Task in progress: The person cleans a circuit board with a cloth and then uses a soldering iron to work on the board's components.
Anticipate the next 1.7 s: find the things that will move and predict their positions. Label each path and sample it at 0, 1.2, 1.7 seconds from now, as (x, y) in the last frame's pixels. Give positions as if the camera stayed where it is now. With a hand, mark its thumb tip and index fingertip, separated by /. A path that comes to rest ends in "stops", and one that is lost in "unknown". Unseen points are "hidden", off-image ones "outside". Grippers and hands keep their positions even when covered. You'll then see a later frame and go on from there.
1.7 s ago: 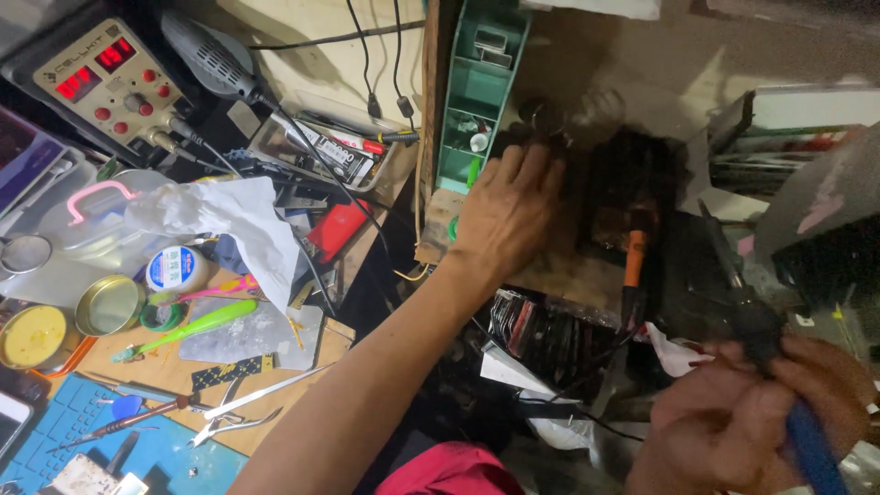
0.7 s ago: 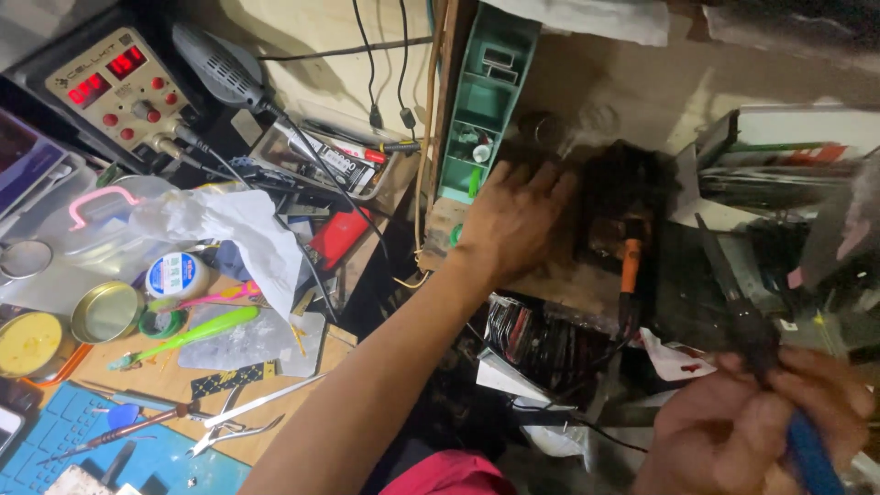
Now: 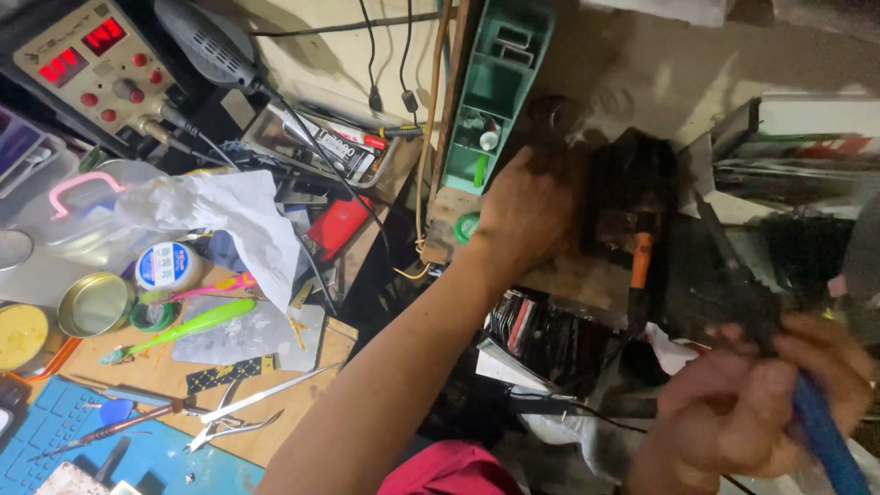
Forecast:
blue-handled soldering iron: (765, 322) (658, 258) (570, 240)
left hand: (564, 202)/(579, 157) (540, 217)/(539, 169) (459, 376)/(452, 326)
right hand: (786, 359)/(778, 342) (668, 279)/(680, 265) (557, 252)/(572, 245)

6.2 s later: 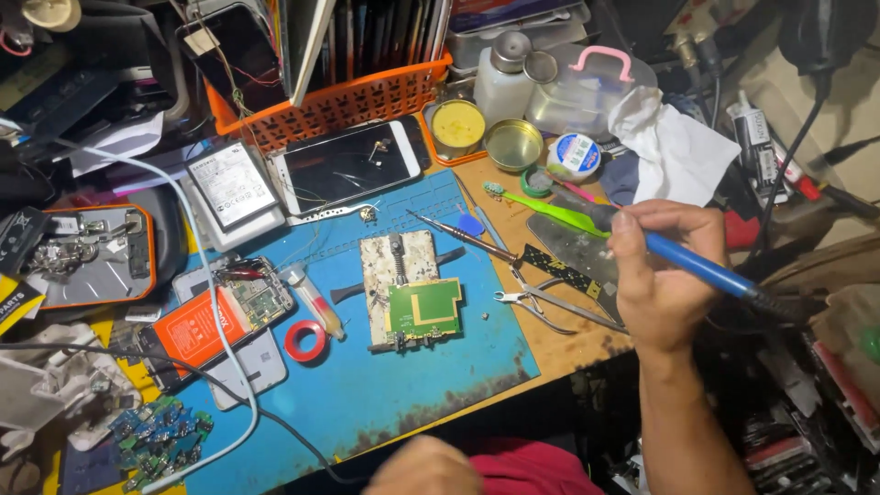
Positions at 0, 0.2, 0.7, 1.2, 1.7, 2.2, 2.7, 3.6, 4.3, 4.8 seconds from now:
blue-handled soldering iron: (619, 226) (601, 209) (628, 264) (640, 281) (603, 343) (527, 393) (527, 398) (511, 404) (508, 406) (504, 409)
red solder wire spool: (305, 341) (305, 341) (307, 342) (292, 400) (339, 395) (370, 378) (397, 372) stops
left hand: (472, 492)/(467, 491) (335, 415)/(318, 393) (329, 357)/(296, 320) (317, 408)/(287, 374) (357, 390)/(367, 383) (399, 365)/(391, 365) (418, 354)/(404, 360) stops
right hand: (629, 218)/(653, 225) (612, 194)/(636, 200) (653, 258)/(662, 266) (660, 273)/(667, 281) (622, 360)/(645, 353) (534, 413)/(561, 408) (531, 419)/(550, 413) (513, 422)/(530, 418) (510, 426)/(527, 421) (504, 430)/(517, 428)

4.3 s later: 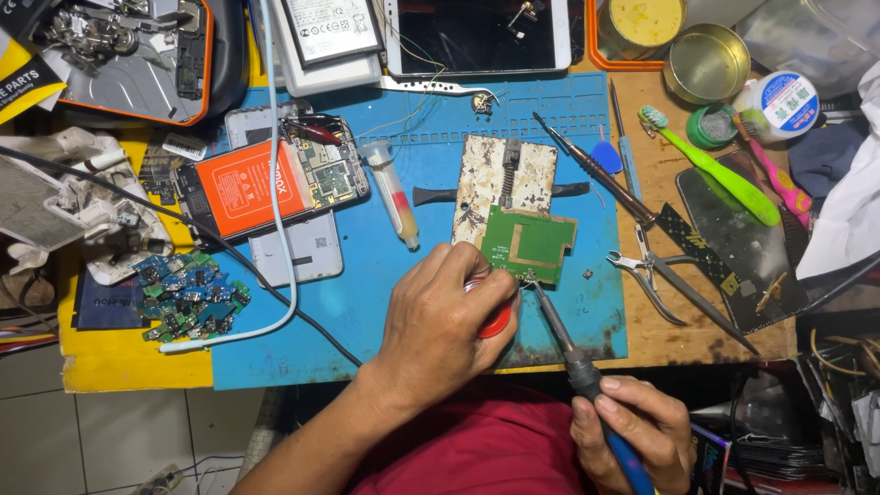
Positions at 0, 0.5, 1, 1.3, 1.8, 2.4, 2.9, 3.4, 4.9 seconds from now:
blue-handled soldering iron: (584, 380) (580, 382) (579, 380) (576, 378) (630, 378) (597, 371) (596, 371) (620, 378) (796, 174)
right hand: (577, 400)/(608, 405) (570, 402)/(596, 409) (568, 403)/(596, 406) (566, 401)/(592, 407) (631, 391)/(661, 399) (611, 388)/(631, 396) (612, 390)/(630, 393) (650, 398)/(664, 403) (834, 155)/(849, 178)

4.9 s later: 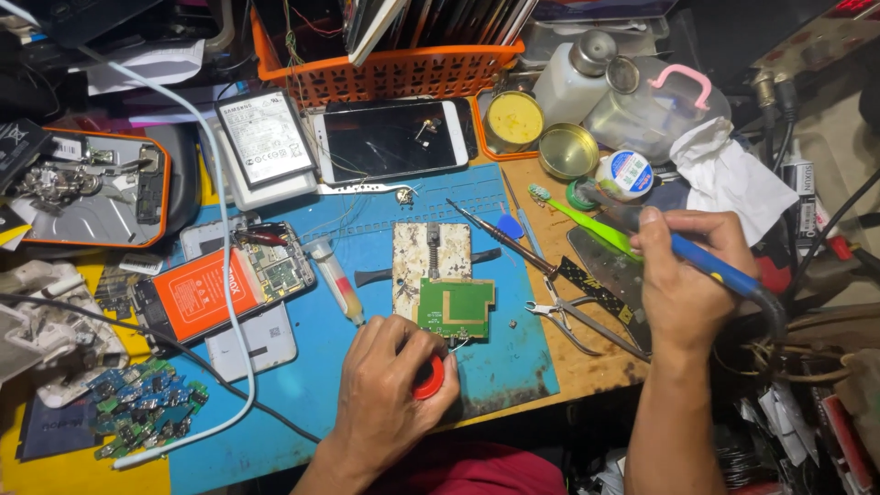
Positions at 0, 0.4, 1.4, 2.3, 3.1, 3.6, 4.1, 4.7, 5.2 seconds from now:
blue-handled soldering iron: (635, 224) (569, 392) (535, 404) (539, 409) (531, 406) (531, 407) (527, 409) (528, 414) (526, 416)
left hand: (450, 354)/(434, 354) (453, 350)/(436, 347) (445, 343)/(430, 348) stops
right hand: (654, 209)/(669, 223) (583, 396)/(603, 400) (548, 419)/(570, 421) (553, 423)/(573, 426) (547, 422)/(568, 425) (542, 425)/(564, 425) (539, 428)/(561, 429) (535, 437)/(560, 439) (528, 441)/(552, 442)

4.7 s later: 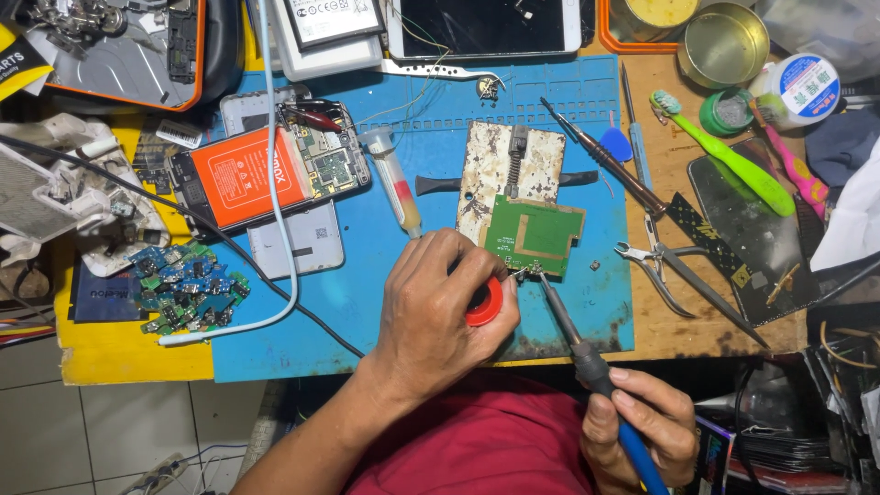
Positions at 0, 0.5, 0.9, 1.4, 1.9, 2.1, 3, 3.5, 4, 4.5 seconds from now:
right hand: (598, 396)/(628, 404) (587, 398)/(618, 405) (582, 400)/(613, 406) (586, 397)/(615, 405) (579, 397)/(610, 405) (587, 398)/(614, 409) (603, 394)/(632, 402) stops

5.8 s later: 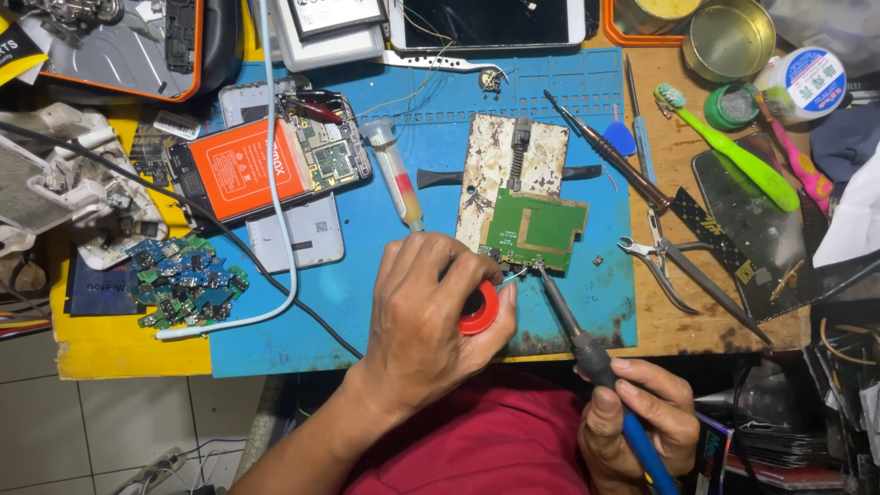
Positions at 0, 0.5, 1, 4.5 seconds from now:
red solder wire spool: (477, 308) (390, 297) (388, 286) (359, 304)
left hand: (510, 282)/(487, 282) (421, 281)/(398, 274) (427, 288)/(396, 257) outside

